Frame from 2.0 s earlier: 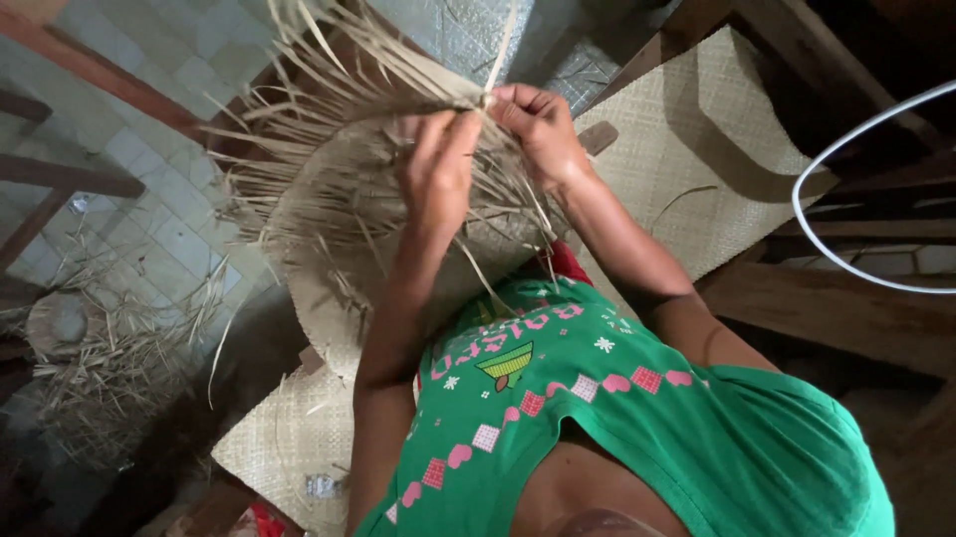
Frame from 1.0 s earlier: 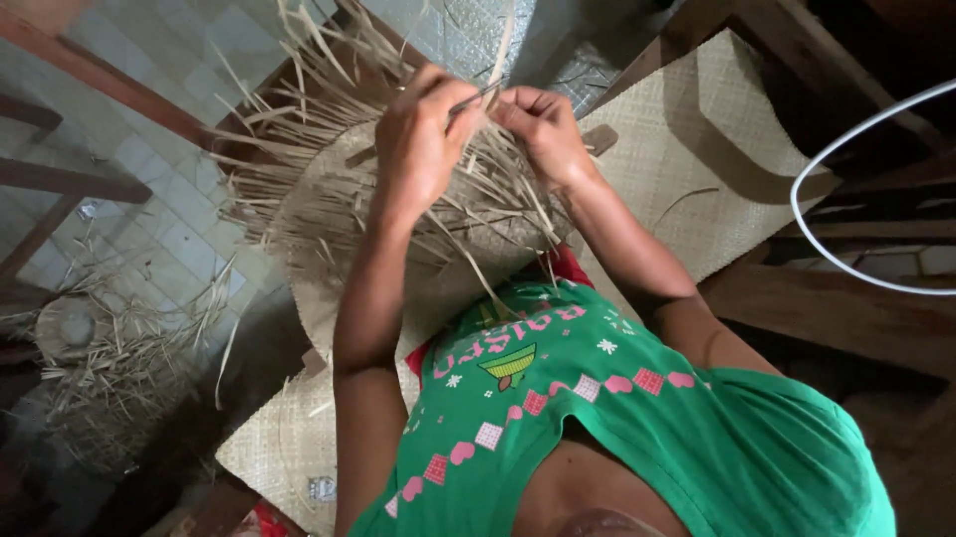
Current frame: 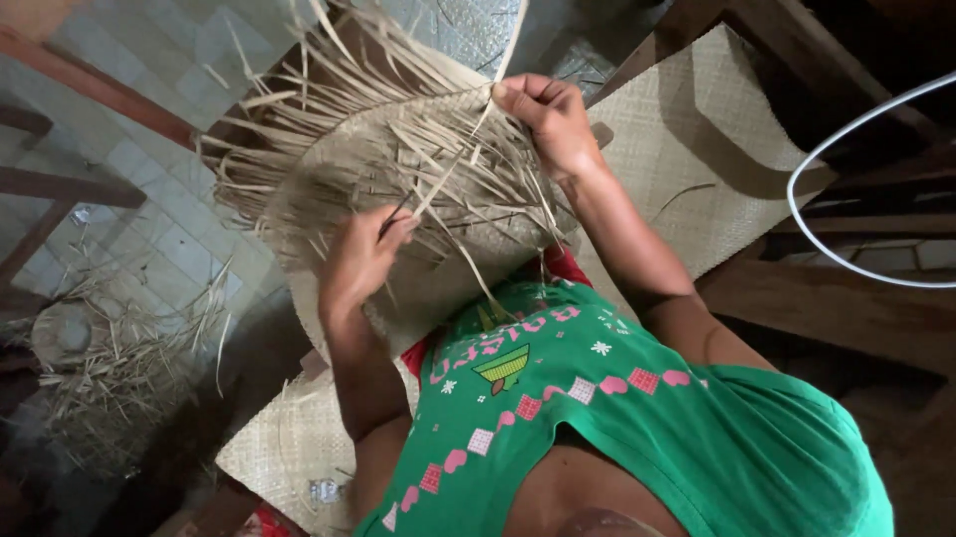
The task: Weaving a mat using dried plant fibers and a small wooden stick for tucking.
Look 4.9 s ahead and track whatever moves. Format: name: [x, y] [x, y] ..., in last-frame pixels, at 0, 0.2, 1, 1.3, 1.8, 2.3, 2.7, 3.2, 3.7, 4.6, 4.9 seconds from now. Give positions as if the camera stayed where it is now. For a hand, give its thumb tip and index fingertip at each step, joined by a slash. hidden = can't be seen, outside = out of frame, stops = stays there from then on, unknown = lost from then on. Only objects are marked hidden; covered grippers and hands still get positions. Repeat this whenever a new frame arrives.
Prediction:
partly woven mat with loose fibers: [391, 176] [394, 172] [398, 162] [392, 170] [381, 180] [380, 187] [380, 186] [379, 187] [374, 187] [388, 172] [398, 188]
thin dark tucking stick: [397, 213] [401, 217] [418, 230] [439, 195] [479, 130] [479, 129] [481, 128] [483, 129] [452, 142] [392, 167] [431, 56]
left hand: [414, 219]/[412, 234] [413, 191]/[399, 166] [449, 251]/[453, 248] [536, 297]/[516, 232] [466, 153]/[470, 138] [464, 154]/[468, 139] [466, 151]/[469, 140] [473, 150]/[470, 139] [463, 172]/[444, 147] [436, 187]/[445, 196] [465, 90]/[466, 98]

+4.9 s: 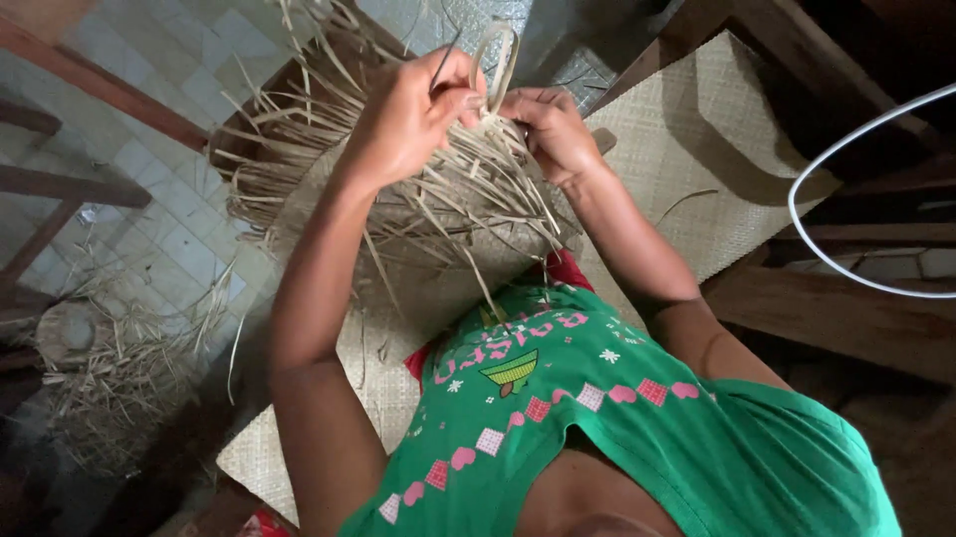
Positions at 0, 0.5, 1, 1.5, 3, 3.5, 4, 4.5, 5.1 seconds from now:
partly woven mat with loose fibers: [406, 194] [407, 192] [412, 194] [415, 190] [388, 191] [396, 177] [382, 184] [390, 190] [388, 192]
thin dark tucking stick: [442, 66] [483, 84] [506, 106] [491, 83] [493, 151] [427, 203] [450, 180] [481, 150] [480, 142]
left hand: [475, 99]/[476, 106] [486, 94]/[480, 94] [487, 106]/[494, 88] [486, 91]/[470, 94] [494, 117]/[480, 112] [463, 238]/[454, 234] [451, 149]/[450, 132] [481, 169]/[482, 153] [481, 164]/[484, 162]
right hand: [498, 108]/[491, 110] [494, 110]/[492, 115] [493, 109]/[491, 102] [487, 109]/[492, 117] [505, 98]/[504, 104] [512, 89]/[513, 90] [504, 101]/[502, 98] [496, 109]/[498, 108] [490, 120]/[491, 108]

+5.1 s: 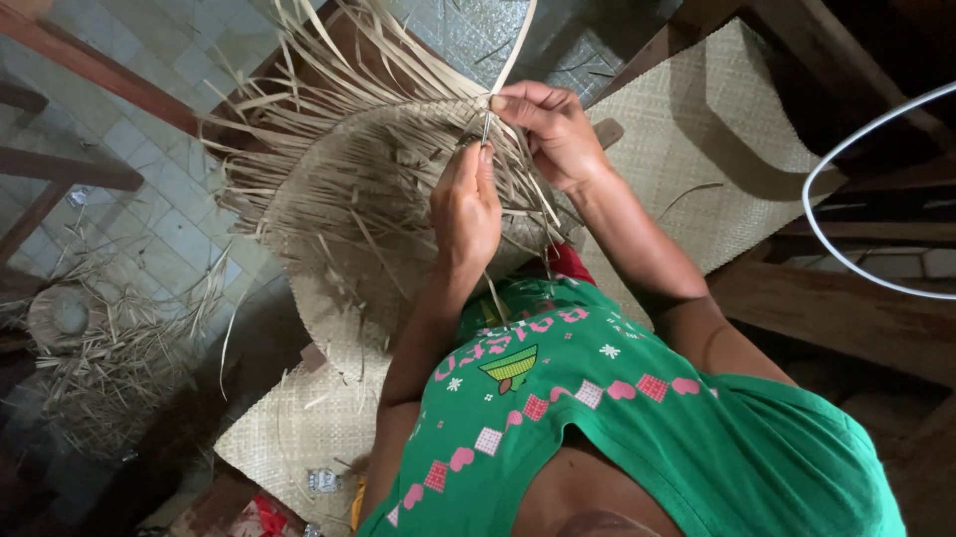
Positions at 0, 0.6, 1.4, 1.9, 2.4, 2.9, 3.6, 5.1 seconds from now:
thin dark tucking stick: [485, 131] [480, 134] [442, 136] [460, 147] [447, 146] [456, 134] hidden [473, 118]
left hand: [485, 155]/[488, 153] [482, 160]/[486, 146] [465, 137]/[447, 131] [471, 151]/[467, 147] [455, 148]/[451, 144] [462, 135]/[459, 124] [447, 87]/[452, 79] [478, 118]/[473, 123]
right hand: [496, 109]/[497, 96] [487, 111]/[485, 102] [486, 122]/[485, 113] [488, 112]/[490, 112] [484, 113]/[483, 111] [476, 135]/[478, 114] [490, 111]/[500, 115] [494, 105]/[494, 90]

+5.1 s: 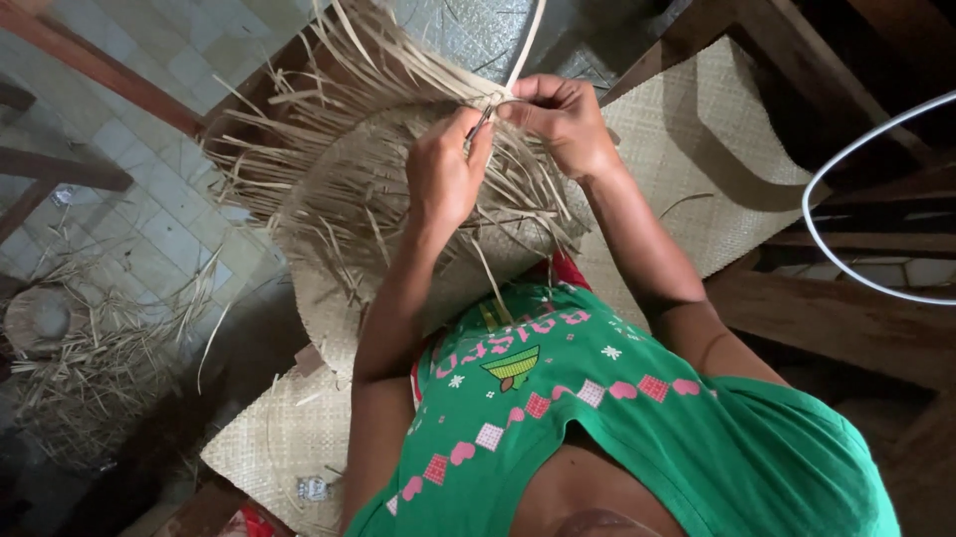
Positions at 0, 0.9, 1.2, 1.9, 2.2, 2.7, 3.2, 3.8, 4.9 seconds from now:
partly woven mat with loose fibers: [388, 186] [390, 181] [391, 177] [408, 173] [402, 184] [400, 180] stops
thin dark tucking stick: [480, 124] [486, 119] [488, 120] hidden hidden hidden [502, 117] hidden hidden
left hand: [484, 124]/[480, 129] [490, 122]/[485, 125] [491, 128]/[487, 126] [519, 204]/[509, 193] [565, 192]/[569, 199] [615, 253]/[561, 202] [471, 153]/[494, 118] [498, 101]/[499, 95] [496, 157]/[504, 146]
right hand: [501, 112]/[500, 97] [522, 92]/[518, 96] [517, 90]/[523, 100] [540, 85]/[541, 85] [538, 104]/[552, 73] [544, 84]/[546, 82] [543, 83]/[552, 92] [538, 86]/[542, 93] [542, 104]/[547, 88]

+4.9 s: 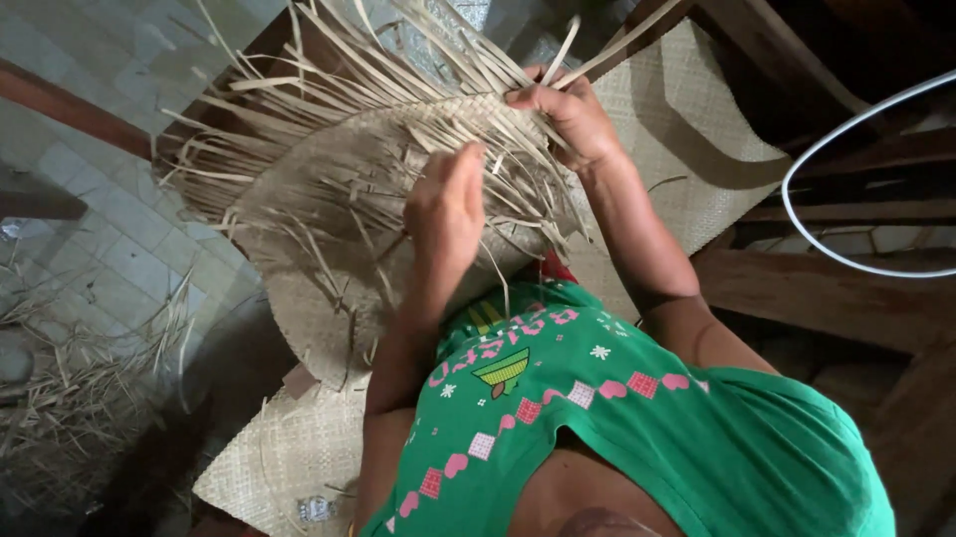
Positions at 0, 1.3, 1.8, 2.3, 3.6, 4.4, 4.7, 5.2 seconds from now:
partly woven mat with loose fibers: [373, 186] [366, 194] [363, 198] [363, 199] [365, 186] [389, 201] stops
thin dark tucking stick: hidden [485, 133] [487, 138] [483, 142] hidden [458, 41] [474, 64] [480, 86]
left hand: [474, 162]/[481, 150] [470, 152]/[475, 139] [479, 155]/[477, 143] [479, 151]/[480, 146] [502, 171]/[464, 209] [473, 61]/[484, 68] [488, 80]/[484, 67] [460, 80]/[492, 70]
right hand: [516, 103]/[519, 86] [491, 106]/[494, 98] [490, 113]/[496, 102] [489, 117]/[495, 104] [491, 111]/[492, 90] stops

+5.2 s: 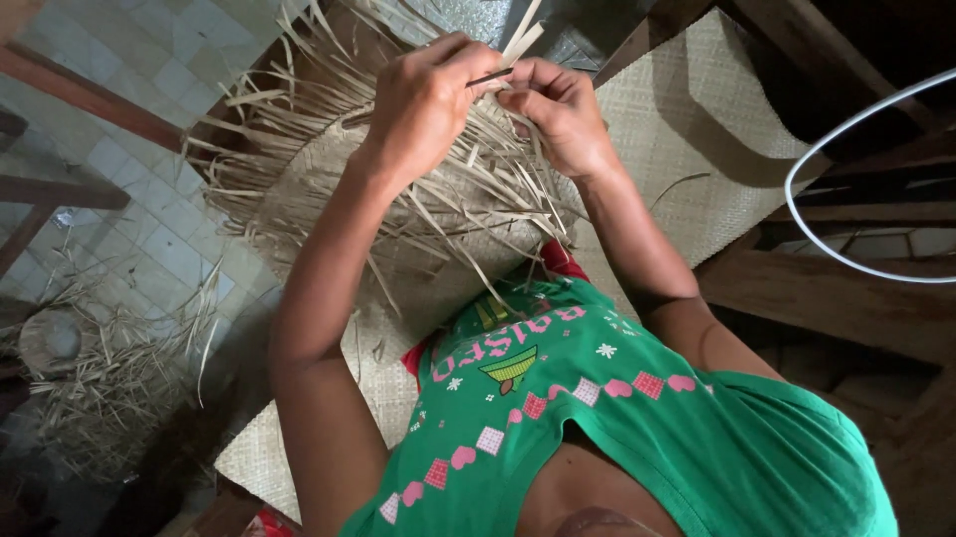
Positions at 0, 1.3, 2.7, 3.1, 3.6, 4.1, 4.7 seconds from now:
left hand: [468, 73]/[498, 62] [478, 82]/[469, 77] [473, 90]/[454, 81] [477, 86]/[466, 78] [474, 91]/[462, 83] [446, 91]/[458, 81] [448, 103]/[448, 102]
right hand: [502, 97]/[498, 85] [494, 100]/[486, 84] [490, 97]/[484, 81] [489, 97]/[483, 85] [491, 94]/[488, 81] [487, 93]/[483, 84] [482, 101]/[476, 89]

